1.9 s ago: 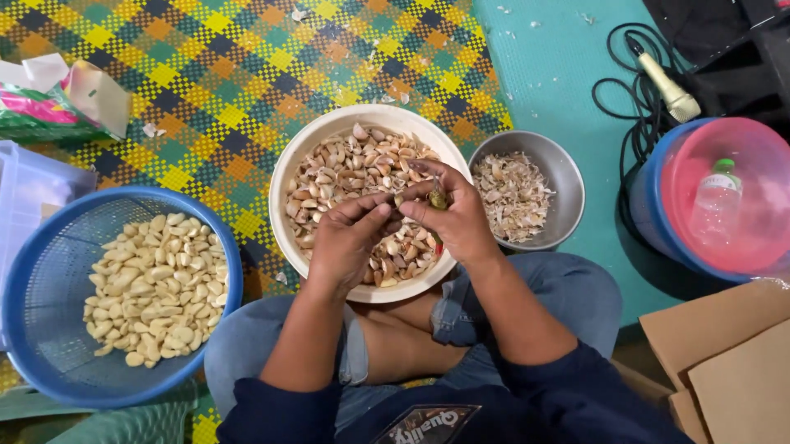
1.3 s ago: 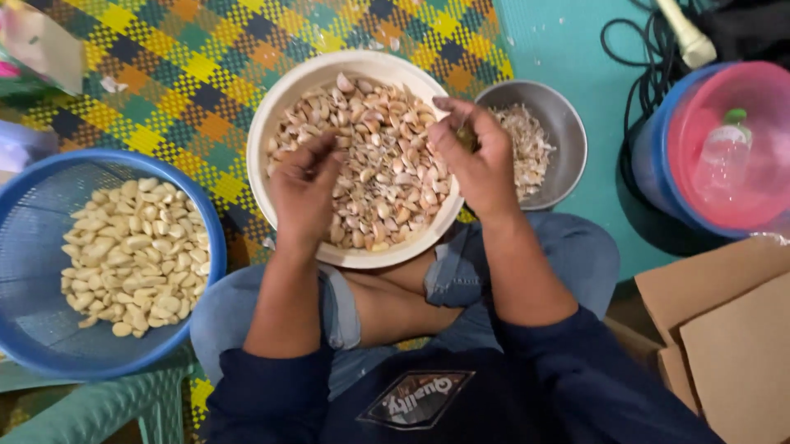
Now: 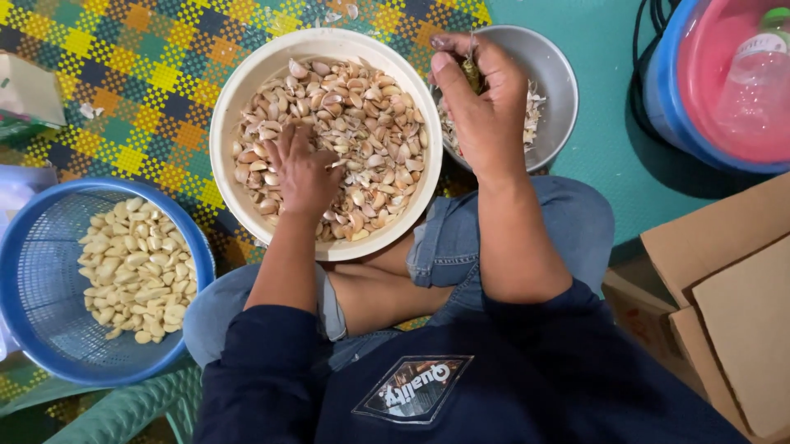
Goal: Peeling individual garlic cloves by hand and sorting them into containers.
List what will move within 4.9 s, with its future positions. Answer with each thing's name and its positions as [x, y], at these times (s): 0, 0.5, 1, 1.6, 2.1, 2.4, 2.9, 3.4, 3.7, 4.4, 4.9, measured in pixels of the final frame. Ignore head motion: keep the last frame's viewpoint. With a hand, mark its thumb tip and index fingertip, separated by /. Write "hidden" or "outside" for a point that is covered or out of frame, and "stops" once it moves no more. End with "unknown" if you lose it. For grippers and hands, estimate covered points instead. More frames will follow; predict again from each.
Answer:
small knife with olive and red handle: [472, 74] [459, 80] [452, 88] [435, 99] [435, 98] [437, 96] [432, 100] [433, 94] [432, 91] [431, 94] [410, 117]
left hand: [338, 169]/[336, 167] [317, 151]/[330, 131] [341, 147]/[340, 152] [308, 138]/[285, 116] [356, 147]/[310, 113] [402, 163]/[361, 120] [429, 193]/[428, 156] [379, 158]/[393, 123] [320, 143]/[350, 102] [277, 110]/[278, 97] [283, 137]/[249, 92]
right hand: [440, 64]/[436, 41] [430, 76]/[427, 59] [419, 84]/[417, 62] [405, 94]/[401, 86] [409, 91]/[405, 84] [410, 89]/[406, 82] [405, 92]/[401, 84] [404, 91]/[402, 77] [405, 90]/[401, 75] [402, 93]/[401, 83] [391, 117]/[386, 106]

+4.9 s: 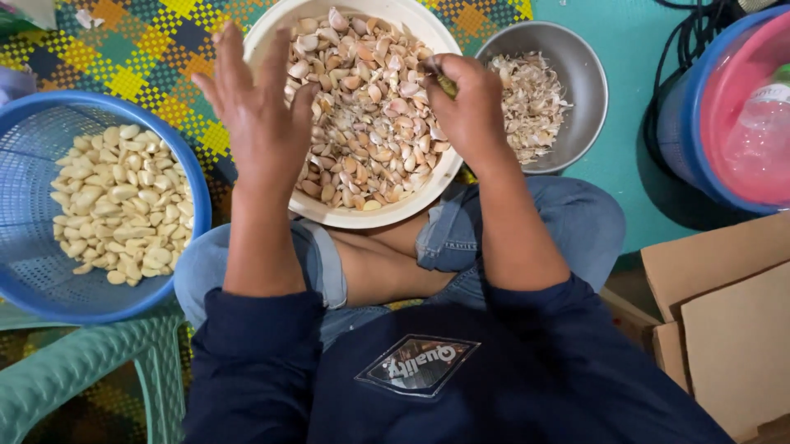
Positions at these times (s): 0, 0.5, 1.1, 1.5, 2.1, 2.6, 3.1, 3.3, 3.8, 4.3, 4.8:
small knife with olive and red handle: [444, 84] [422, 185] [363, 173] [415, 119] [400, 118] [364, 115] [354, 106] [353, 103] [357, 105] stops
pale yellow garlic clove: [372, 205] [361, 197] [348, 188] [374, 103] [347, 107] [345, 100] [339, 98] [340, 98] [342, 100] stops
left hand: [308, 85]/[284, 27] [280, 102]/[248, 66] [298, 110]/[275, 79] [348, 117]/[348, 96] [342, 114]/[333, 87] [337, 112]/[331, 99] [342, 111]/[330, 105] [343, 112]/[330, 105] [346, 114]/[332, 109] stops
right hand: [425, 81]/[422, 68] [379, 199]/[370, 199] [357, 190]/[357, 180] [385, 108]/[390, 94] [358, 110]/[363, 90] [357, 116]/[344, 84] [356, 114]/[343, 80] [354, 113]/[344, 81] [358, 112]/[346, 82] [357, 110]/[347, 80] [359, 113]/[354, 91]

